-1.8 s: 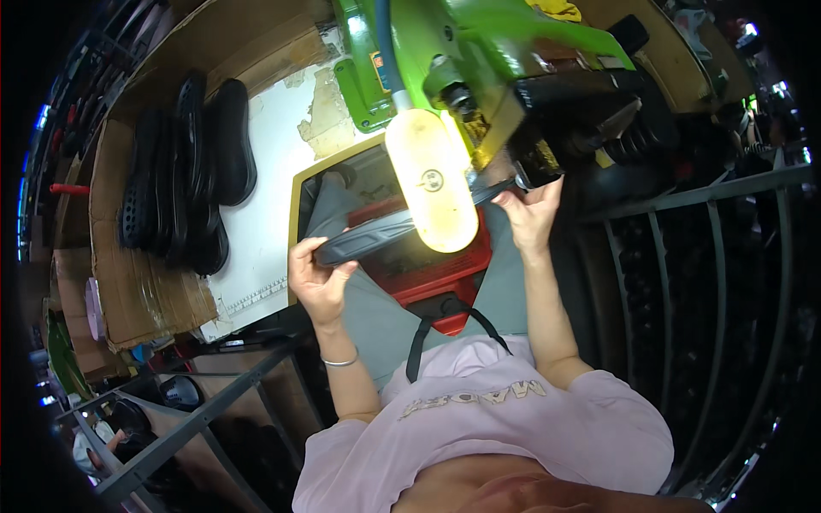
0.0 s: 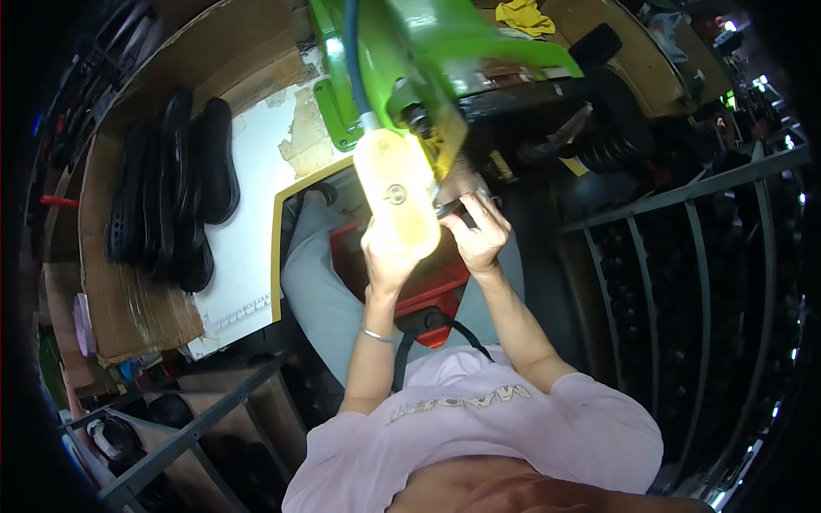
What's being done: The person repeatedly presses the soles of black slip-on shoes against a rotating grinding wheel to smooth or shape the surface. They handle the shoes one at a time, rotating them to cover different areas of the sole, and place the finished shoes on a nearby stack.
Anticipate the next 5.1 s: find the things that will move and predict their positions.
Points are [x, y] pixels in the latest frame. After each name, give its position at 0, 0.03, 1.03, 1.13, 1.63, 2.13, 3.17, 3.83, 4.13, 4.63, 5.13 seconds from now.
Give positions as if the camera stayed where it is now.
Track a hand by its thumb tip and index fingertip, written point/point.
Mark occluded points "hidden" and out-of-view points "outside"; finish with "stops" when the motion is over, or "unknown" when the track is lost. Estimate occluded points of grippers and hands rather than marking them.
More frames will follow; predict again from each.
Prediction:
black shoe sole: [439, 212] [439, 212] [458, 214] [458, 211] [408, 229] [393, 235] [458, 214] [479, 201] [449, 212] [493, 229] [583, 85]
left hand: [413, 231]/[402, 217] [424, 224]/[414, 212] [405, 230]/[384, 221] [396, 234]/[381, 226] [350, 256]/[333, 255] [357, 256]/[347, 236] [457, 232]/[397, 199] [416, 240]/[401, 218] [368, 264]/[351, 245] [463, 328]/[473, 323] [286, 226]/[275, 212]
right hand: [437, 214]/[461, 190] [437, 213]/[461, 188] [499, 215]/[516, 195] [516, 206]/[537, 185] [495, 210]/[517, 175] [441, 218]/[453, 195] [491, 209]/[493, 199] [553, 180]/[567, 175] [512, 191]/[537, 175] [487, 281]/[515, 223] [585, 112]/[584, 93]

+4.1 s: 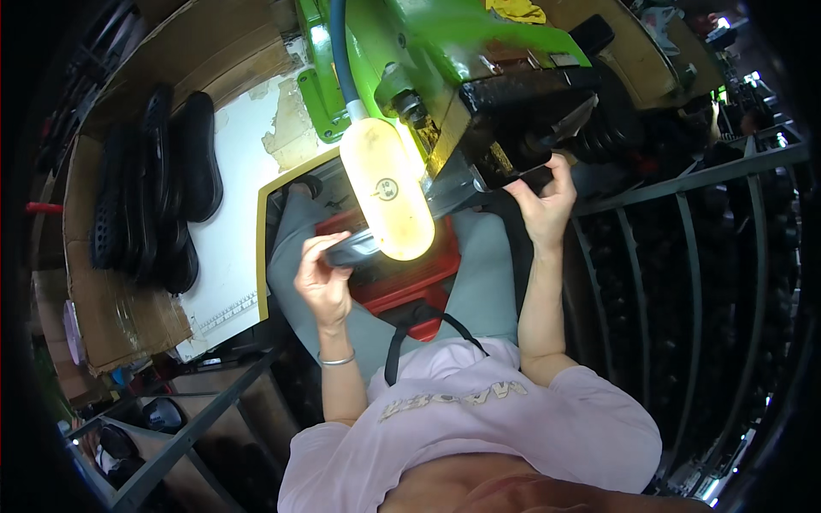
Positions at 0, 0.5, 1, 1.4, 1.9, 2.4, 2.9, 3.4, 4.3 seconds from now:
black shoe sole: [439, 205] [479, 222] [562, 74] [548, 76] stops
black shoe sole: [156, 147] [156, 147] [156, 147] [156, 147] [157, 267] [451, 209] [418, 212] [363, 239] [458, 202]
left hand: [355, 260]/[337, 241] [455, 322]/[465, 317] [270, 223]/[258, 209] [198, 208]/[186, 182] [196, 326]/[173, 327] [384, 253]/[357, 249] [348, 257]/[321, 254] [312, 272]/[300, 269] [430, 232]/[393, 212]
right hand: [502, 182]/[527, 165] [478, 274]/[505, 214] [575, 102]/[574, 83] [585, 105]/[582, 86] [539, 186]/[534, 171] [510, 195]/[540, 148] [475, 200]/[515, 145] [420, 225]/[445, 188] [502, 190]/[517, 183]

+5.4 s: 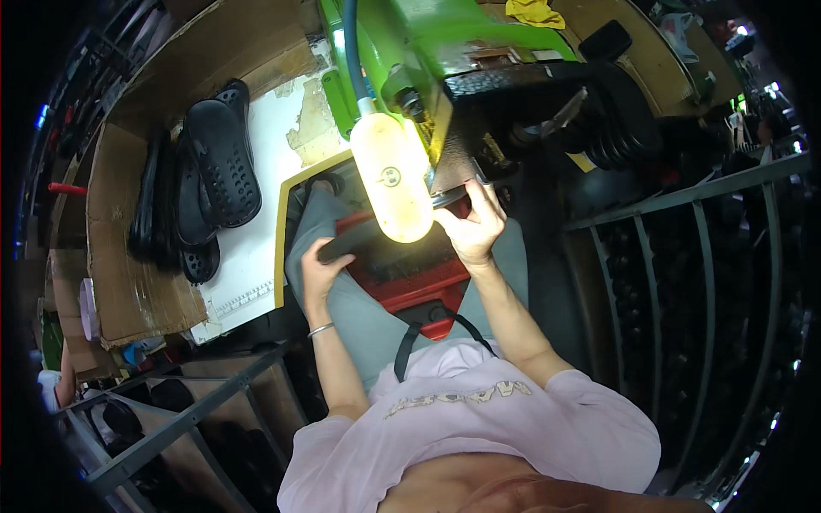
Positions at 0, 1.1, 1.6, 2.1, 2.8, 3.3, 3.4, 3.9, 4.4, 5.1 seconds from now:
black shoe sole: [385, 223] [485, 196] [436, 214] [446, 248] [511, 225] [416, 210] [410, 213] [364, 237] [392, 222] [384, 230]
left hand: [351, 256]/[341, 245] [435, 216]/[411, 203] [356, 245]/[336, 240] [323, 289]/[306, 275] [444, 261]/[437, 236] [429, 229]/[404, 202] [427, 232]/[405, 202] [365, 255]/[342, 234] [432, 237]/[394, 214] [396, 239]/[368, 235]
right hand: [424, 210]/[460, 173] [535, 199]/[555, 184] [507, 202]/[539, 165] [499, 266]/[520, 237] [523, 263]/[541, 239] [491, 211]/[515, 180] [487, 213]/[511, 185] [429, 232]/[452, 199] [486, 208]/[508, 183] [460, 221]/[481, 194]

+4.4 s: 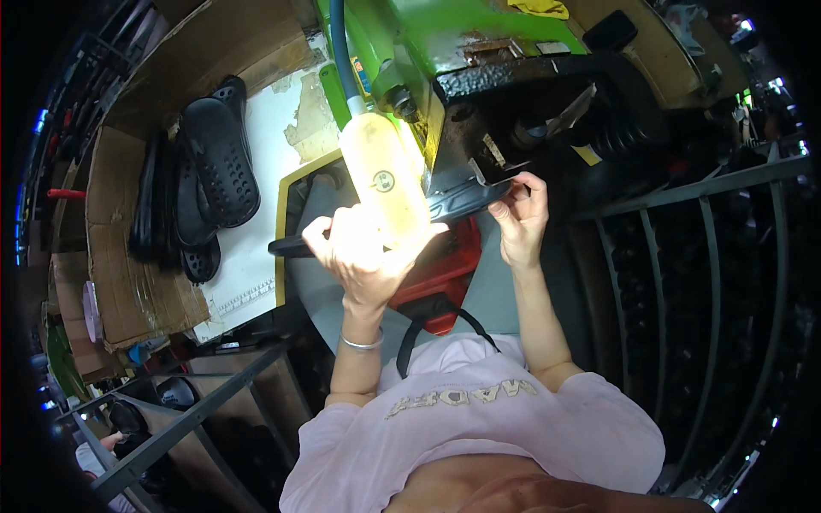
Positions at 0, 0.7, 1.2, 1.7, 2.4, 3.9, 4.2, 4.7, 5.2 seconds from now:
black shoe sole: [391, 221] [383, 228] [552, 227] [517, 49] hidden hidden [494, 14] stops
black shoe sole: [221, 162] [221, 162] [221, 162] [221, 162] [204, 229] [386, 226] [432, 201] [433, 210] [442, 213]
left hand: [434, 235]/[394, 212] [397, 236]/[368, 232] [361, 255]/[356, 255] [453, 235]/[449, 232] [237, 263]/[209, 258] [354, 260]/[344, 240] [414, 214]/[399, 200] [423, 216]/[407, 208] [449, 209]/[414, 208]
right hand: [489, 204]/[511, 177] [463, 217]/[484, 189] [548, 266]/[572, 237] [520, 108]/[518, 101] [503, 177]/[507, 160] [441, 201]/[462, 173] [440, 199]/[461, 172] [464, 212]/[453, 193] [455, 225]/[446, 209]

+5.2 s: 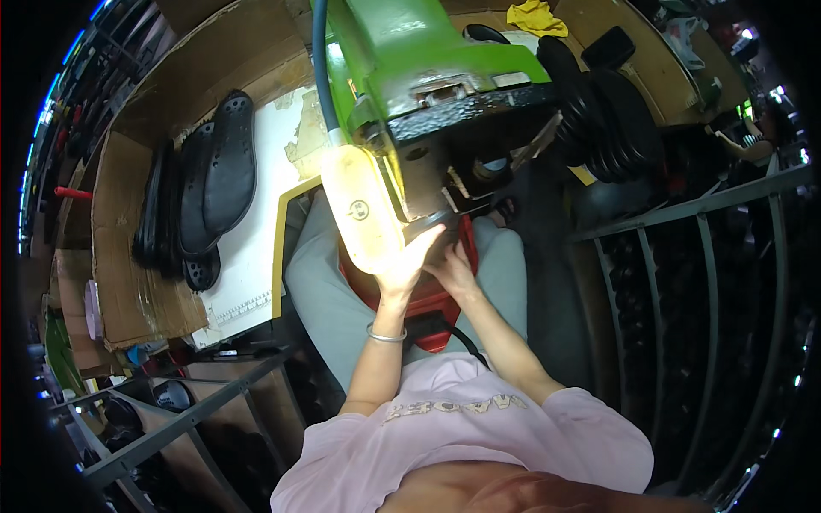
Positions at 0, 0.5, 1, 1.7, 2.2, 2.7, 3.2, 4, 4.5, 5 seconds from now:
black shoe sole: [434, 233] [487, 211] [409, 231] [422, 230] [441, 227] [451, 221] [413, 281] [500, 64] [506, 69] [506, 69]
black shoe sole: [230, 162] [230, 162] [230, 162] [230, 162] [230, 162] [230, 162] [230, 162] [230, 162] [383, 279] [445, 208]
left hand: [438, 230]/[404, 229] [427, 238]/[403, 222] [339, 262]/[322, 257] [405, 245]/[384, 225] [432, 240]/[400, 222] [378, 259]/[351, 240] [380, 321]/[369, 323] [286, 236]/[268, 226] [345, 344]/[339, 341] [381, 254]/[362, 243]
right hand: [448, 244]/[441, 228] [549, 208]/[579, 190] [506, 209]/[534, 170] [434, 226]/[450, 196] [480, 220]/[487, 209] [521, 200]/[542, 190] [472, 247]/[503, 211] [514, 78]/[526, 60] [457, 223]/[458, 193] [508, 198]/[538, 157]

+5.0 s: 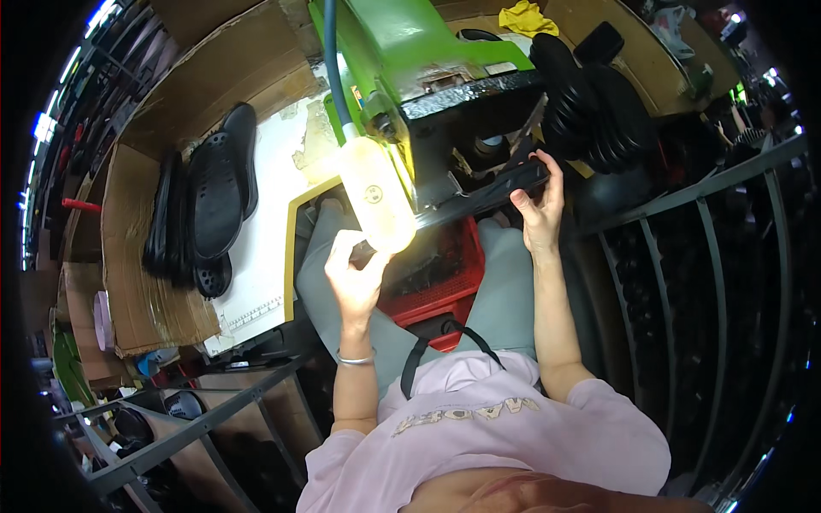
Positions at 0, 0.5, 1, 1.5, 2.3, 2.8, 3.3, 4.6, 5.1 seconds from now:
black shoe sole: [452, 209] [384, 241] [423, 222] [446, 224] [392, 236] [382, 238] [433, 224] [400, 237] [589, 179]
left hand: [392, 253]/[374, 242] [344, 274]/[326, 270] [422, 232]/[405, 214] [441, 235]/[414, 221] [344, 281]/[325, 265] [346, 274]/[334, 261] [419, 226]/[406, 218] [331, 272]/[314, 264] [331, 261]/[323, 250]
right hand: [512, 192]/[539, 152] [461, 228]/[493, 180] [432, 235]/[454, 193] [478, 215]/[482, 207] [480, 206]/[519, 177] [428, 227]/[458, 201] [440, 212]/[452, 188] [454, 239]/[491, 191] [620, 274]/[632, 253]

